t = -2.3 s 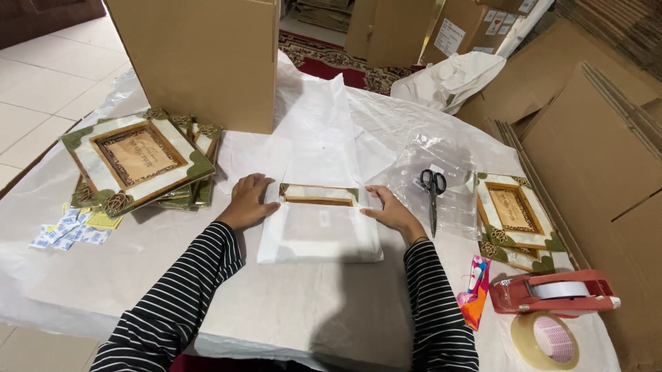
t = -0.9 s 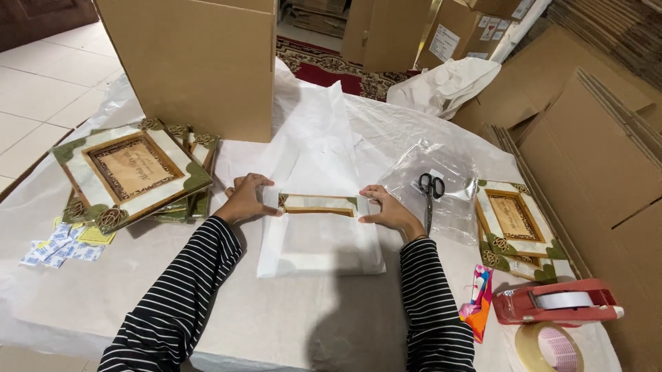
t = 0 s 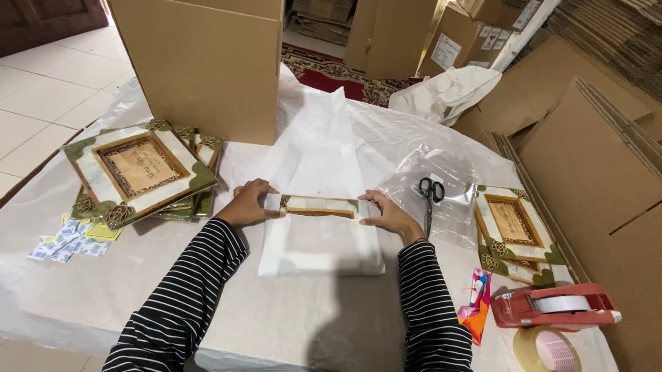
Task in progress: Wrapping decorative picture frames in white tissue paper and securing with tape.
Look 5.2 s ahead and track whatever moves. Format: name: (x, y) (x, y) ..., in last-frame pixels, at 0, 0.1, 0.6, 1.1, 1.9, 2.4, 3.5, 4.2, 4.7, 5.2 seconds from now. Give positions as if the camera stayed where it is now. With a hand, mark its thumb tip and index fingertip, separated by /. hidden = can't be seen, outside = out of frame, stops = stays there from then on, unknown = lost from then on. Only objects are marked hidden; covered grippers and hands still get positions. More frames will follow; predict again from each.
right hand: (361, 226)/(360, 200) (361, 227)/(359, 200) (360, 227)/(358, 199) (360, 227)/(361, 197) (361, 228)/(361, 198) (358, 229)/(358, 202) (364, 200)/(361, 193) (361, 197)/(363, 188) (360, 204)/(360, 190) (362, 196)/(374, 177)

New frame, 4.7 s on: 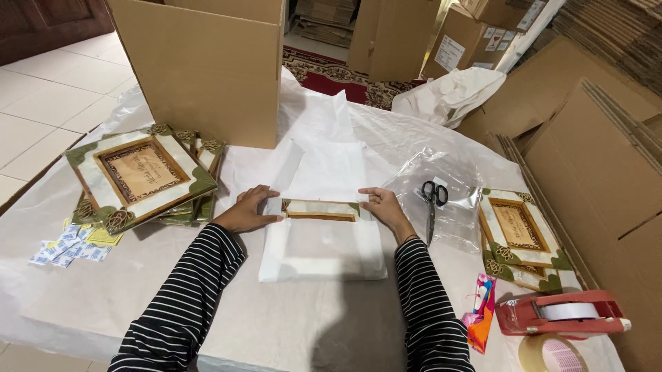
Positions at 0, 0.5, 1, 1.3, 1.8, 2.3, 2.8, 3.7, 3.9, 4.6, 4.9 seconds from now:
white tissue paper wrapping a picture frame: (323, 217) (323, 217) (323, 221) (323, 224) (322, 230) (323, 236) stops
left hand: (282, 220)/(278, 196) (281, 220)/(278, 194) (280, 219)/(274, 190) (280, 220)/(268, 180) (280, 221)/(281, 184) (277, 220)/(280, 207) (271, 224)/(278, 217) (271, 223)/(281, 219) (270, 224)/(281, 219) (270, 225)/(279, 215) (273, 223)/(277, 225)
right hand: (362, 206)/(361, 192) (364, 198)/(376, 178) (368, 202)/(373, 194) (369, 206)/(371, 199) (365, 211)/(369, 196) (372, 202)/(365, 203) (365, 214)/(366, 205) (371, 217)/(380, 219) (370, 221)/(376, 232) (368, 232)/(374, 236) (369, 232)/(375, 237)

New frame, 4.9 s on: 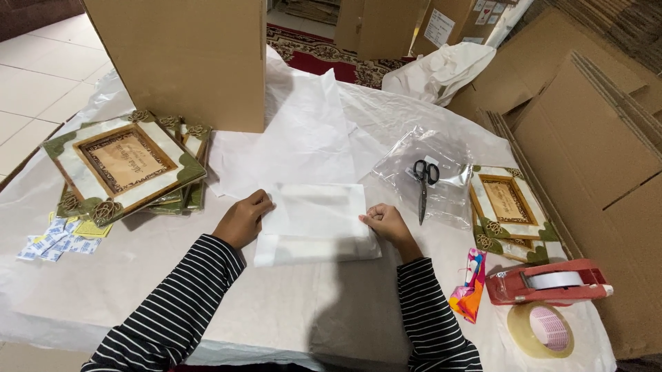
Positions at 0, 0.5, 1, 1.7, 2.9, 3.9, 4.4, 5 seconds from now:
left hand: (265, 210)/(269, 212) (258, 216)/(260, 201) (266, 216)/(267, 212) (266, 217)/(261, 211) (266, 224)/(263, 216) (264, 223)/(262, 216) (263, 226)/(260, 217) (258, 250)/(283, 239)
right hand: (363, 216)/(368, 220) (362, 216)/(368, 220) (363, 216)/(368, 221) (363, 216)/(369, 222) (360, 219)/(369, 229) (360, 228)/(376, 233) (361, 227)/(375, 235) (369, 234)/(371, 230)

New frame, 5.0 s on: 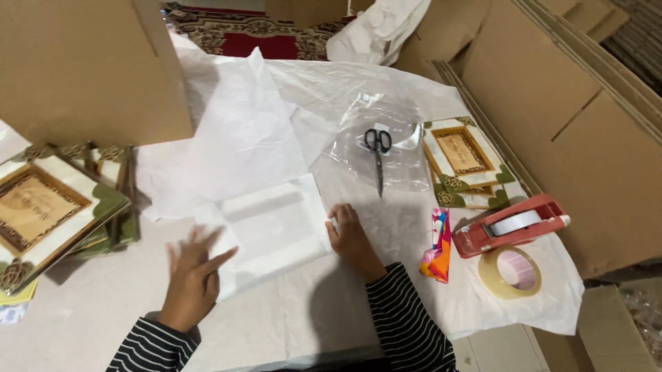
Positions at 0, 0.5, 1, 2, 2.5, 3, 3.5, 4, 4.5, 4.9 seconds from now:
left hand: (211, 271)/(236, 252) (252, 293)/(240, 263) (261, 290)/(248, 260) stops
right hand: (328, 223)/(329, 219) (330, 227)/(326, 222) (371, 225)/(382, 218) (486, 228)/(494, 222) (499, 232)/(506, 234) (485, 235)/(490, 242) (477, 235)/(481, 245) (480, 231)/(494, 241) (480, 226)/(491, 230) (479, 227)/(491, 231)

